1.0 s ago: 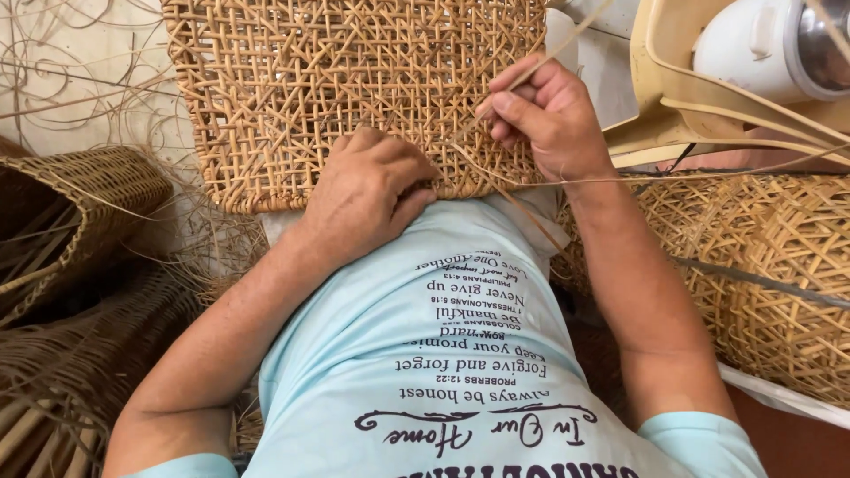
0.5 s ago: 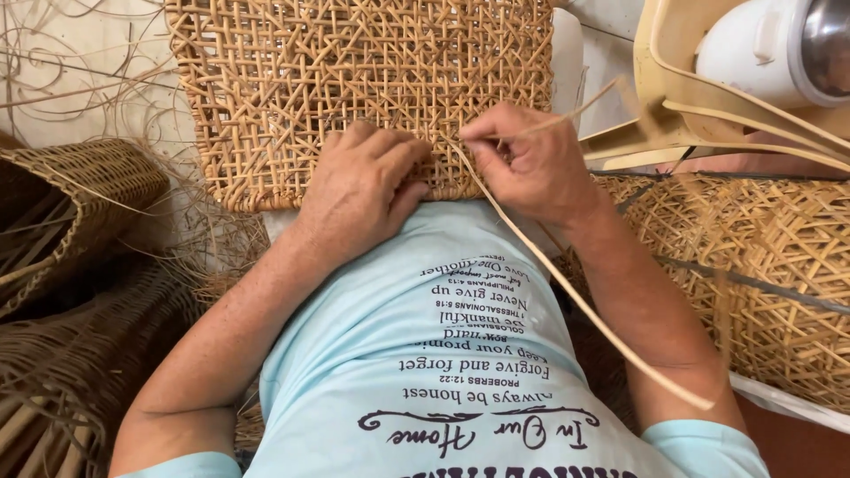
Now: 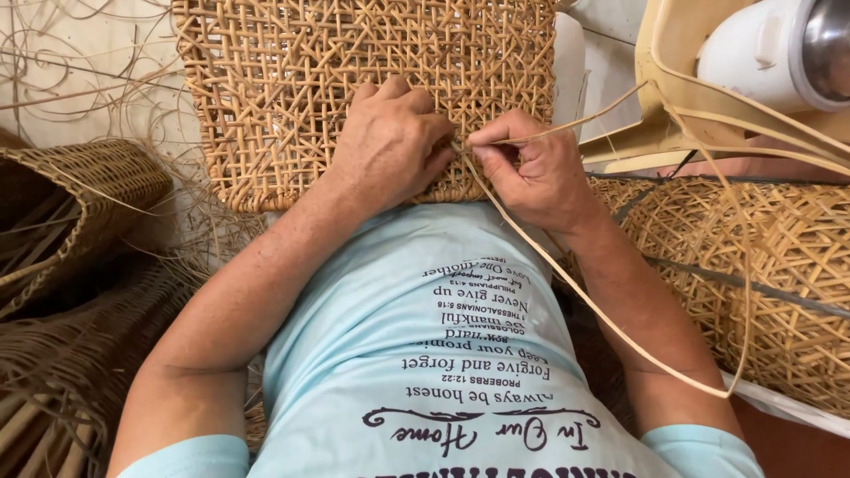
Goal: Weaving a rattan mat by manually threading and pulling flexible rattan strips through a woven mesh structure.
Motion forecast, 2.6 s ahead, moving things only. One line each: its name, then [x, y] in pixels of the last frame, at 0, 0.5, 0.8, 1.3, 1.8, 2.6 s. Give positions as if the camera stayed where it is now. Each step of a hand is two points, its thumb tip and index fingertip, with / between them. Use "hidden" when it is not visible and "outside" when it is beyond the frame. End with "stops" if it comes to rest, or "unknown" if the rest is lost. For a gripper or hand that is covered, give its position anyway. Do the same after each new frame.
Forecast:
long thin rattan strip: [637, 349] [609, 363] [612, 362] [605, 344] [604, 369] [598, 370]
left hand: [458, 153]/[435, 139] [453, 151]/[433, 143] [449, 148]/[431, 144] [444, 154]/[429, 150] [414, 163]/[408, 140] [441, 155]/[422, 133]
right hand: [478, 147]/[471, 145] [470, 137]/[461, 137] [469, 142]/[459, 142] [459, 151]/[457, 157] [463, 153]/[450, 153] [465, 157]/[456, 150]

